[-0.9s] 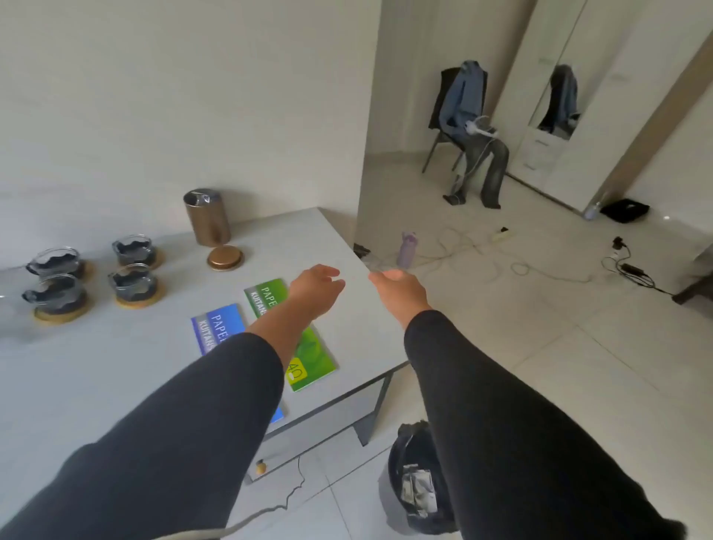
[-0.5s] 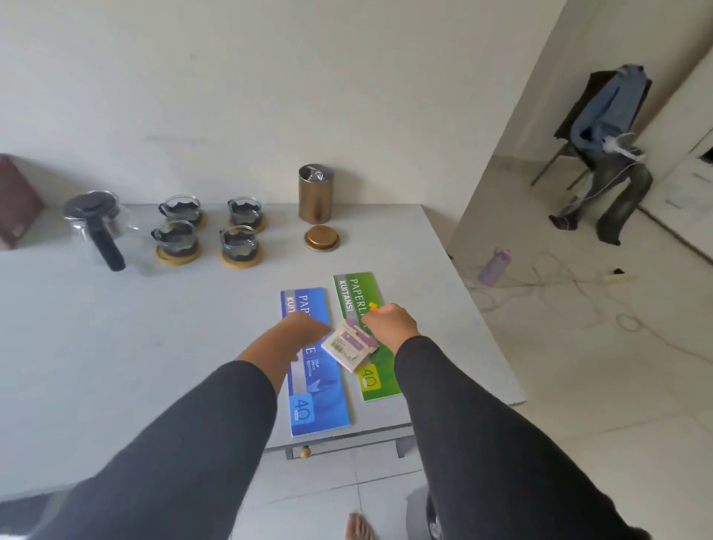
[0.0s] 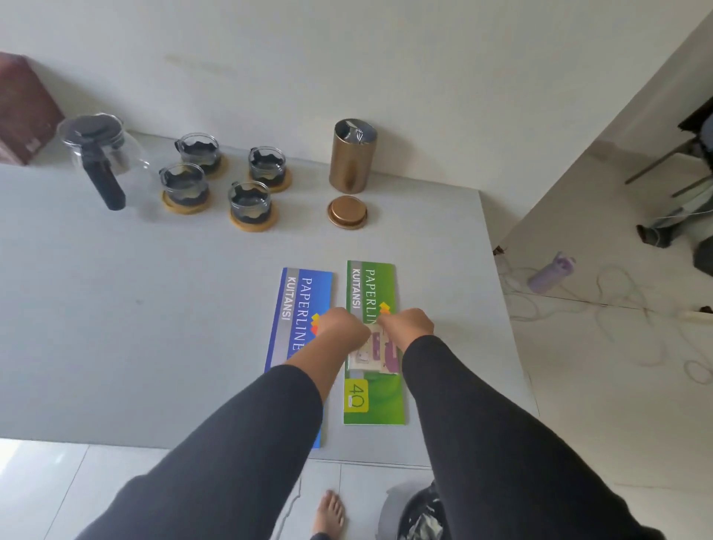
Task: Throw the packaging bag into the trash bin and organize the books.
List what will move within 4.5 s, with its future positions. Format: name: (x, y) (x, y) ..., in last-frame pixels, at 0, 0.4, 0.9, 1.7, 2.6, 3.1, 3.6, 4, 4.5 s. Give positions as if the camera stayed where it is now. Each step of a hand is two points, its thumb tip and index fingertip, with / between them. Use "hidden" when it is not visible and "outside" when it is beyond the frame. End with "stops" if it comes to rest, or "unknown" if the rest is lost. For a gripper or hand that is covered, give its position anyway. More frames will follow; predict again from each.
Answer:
green Paperline receipt book: (373, 340) (376, 336) (349, 326) (297, 387) (419, 268) (416, 231) (408, 221) (409, 219) (411, 216)
blue Paperline receipt book: (296, 350) (296, 350) (296, 350) (272, 379) (416, 257) (419, 220) hidden hidden hidden
small white and purple packet: (374, 351) (378, 341) (348, 329) (285, 386) (413, 263) (413, 226) (410, 220) (411, 220) (408, 214)
left hand: (357, 326)/(349, 337) (367, 324)/(348, 328) (344, 312)/(311, 317) (283, 367)/(264, 373) (407, 249)/(388, 252) (402, 219)/(402, 224) (395, 204)/(381, 197) (395, 205)/(388, 206) (383, 190)/(374, 189)
right hand: (381, 315)/(390, 327) (372, 311)/(387, 322) (351, 296)/(360, 302) (294, 353)/(311, 360) (419, 233)/(428, 254) (421, 204)/(432, 210) (426, 195)/(434, 203) (423, 206)/(429, 211) (423, 179)/(433, 184)

